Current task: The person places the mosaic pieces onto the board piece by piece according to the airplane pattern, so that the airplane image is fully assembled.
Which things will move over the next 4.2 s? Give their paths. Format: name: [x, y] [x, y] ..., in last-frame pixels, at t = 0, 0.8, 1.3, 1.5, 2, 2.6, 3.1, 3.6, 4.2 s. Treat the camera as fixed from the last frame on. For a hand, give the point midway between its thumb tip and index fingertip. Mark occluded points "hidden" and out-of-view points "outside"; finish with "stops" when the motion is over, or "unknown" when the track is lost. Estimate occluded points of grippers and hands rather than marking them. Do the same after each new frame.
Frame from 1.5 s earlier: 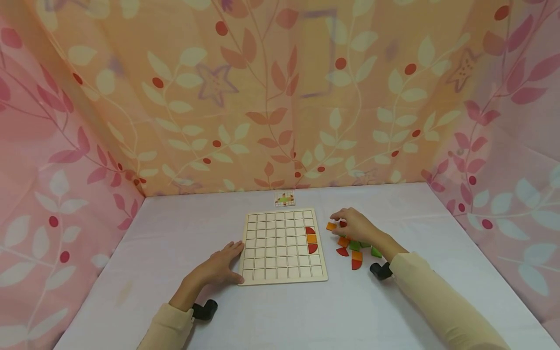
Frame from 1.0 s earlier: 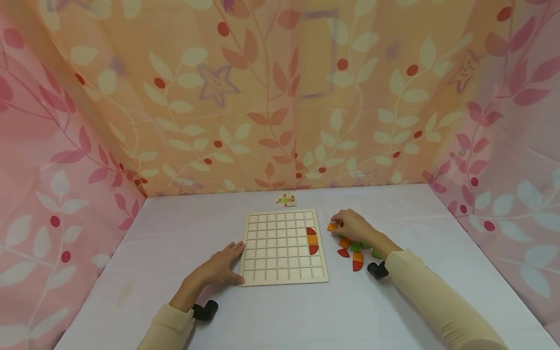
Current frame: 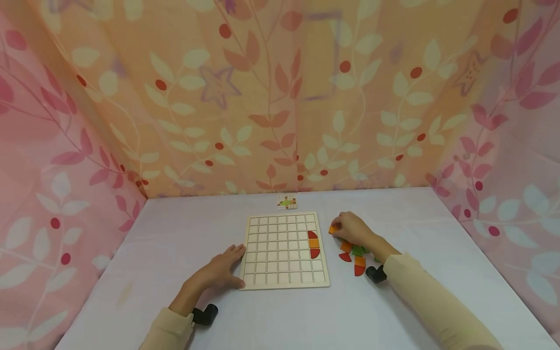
orange square tile: [333, 230] [328, 229] [321, 230] [317, 232] [310, 237] [305, 241] stops
right hand: [331, 233] [326, 231] [319, 232] [315, 233] [307, 240] [301, 245] [300, 246] [301, 246] [301, 240]

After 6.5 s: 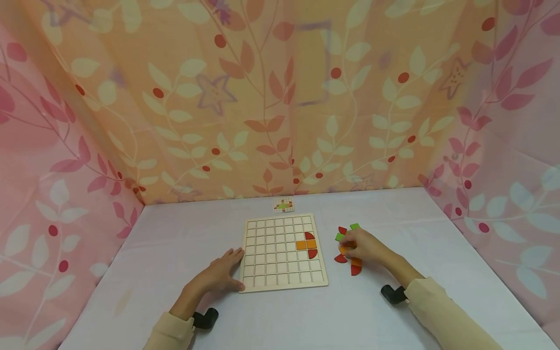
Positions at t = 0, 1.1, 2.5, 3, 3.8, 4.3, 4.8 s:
orange square tile: [344, 250] [345, 250] [330, 246] [320, 244] [305, 250] [302, 254] [302, 253]
right hand: [341, 253] [341, 255] [327, 248] [317, 246] [301, 253] [299, 257] [299, 257]

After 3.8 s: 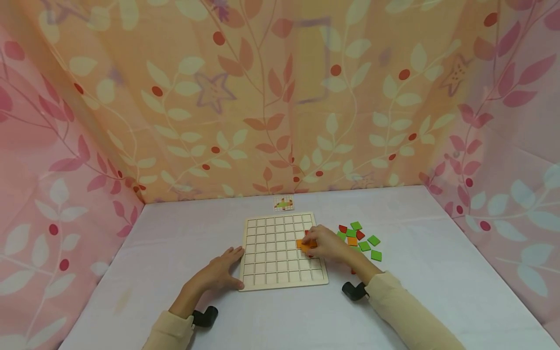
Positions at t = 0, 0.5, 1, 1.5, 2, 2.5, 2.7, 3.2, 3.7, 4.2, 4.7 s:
right hand: [301, 251] [299, 255] [299, 256] [303, 249] [316, 238] [330, 231] [335, 229] [347, 225] [352, 227] stops

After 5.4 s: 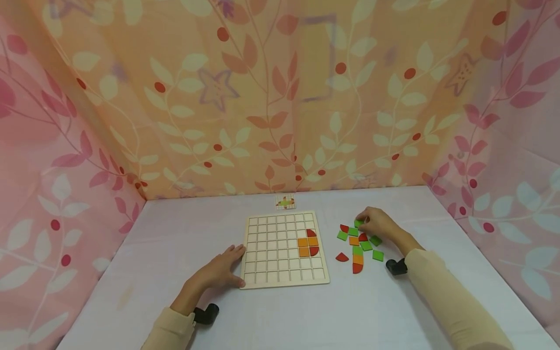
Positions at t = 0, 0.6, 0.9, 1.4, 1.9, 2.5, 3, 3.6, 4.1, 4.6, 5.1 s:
green square tile: [359, 224] [357, 222] [353, 221] [346, 220] [336, 221] [322, 223] [312, 229] [300, 234] [292, 240] stops
right hand: [356, 226] [354, 224] [351, 223] [344, 224] [334, 224] [320, 226] [309, 230] [296, 238] [289, 244] stops

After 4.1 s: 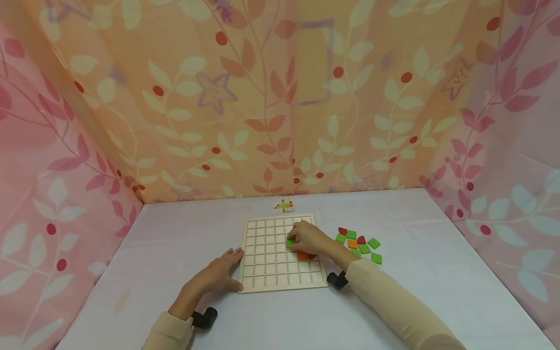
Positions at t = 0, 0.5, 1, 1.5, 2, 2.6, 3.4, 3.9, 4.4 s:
right hand: [287, 247] [287, 249] [287, 250] [290, 245] [303, 237] [321, 232] [343, 232] [346, 234] [349, 235]

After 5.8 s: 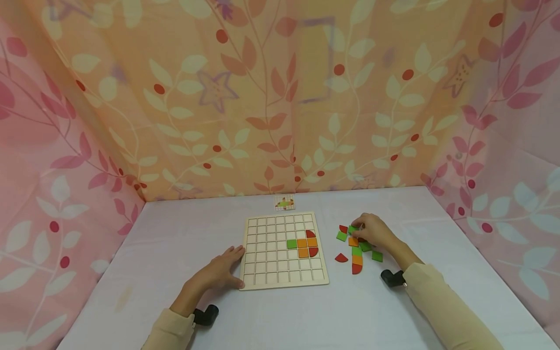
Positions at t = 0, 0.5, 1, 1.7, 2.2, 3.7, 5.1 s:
green square tile: [353, 230] [346, 230] [333, 233] [315, 236] [302, 242] [291, 253] [293, 254]
right hand: [351, 232] [344, 232] [332, 235] [311, 240] [300, 246] [290, 256] [298, 250]

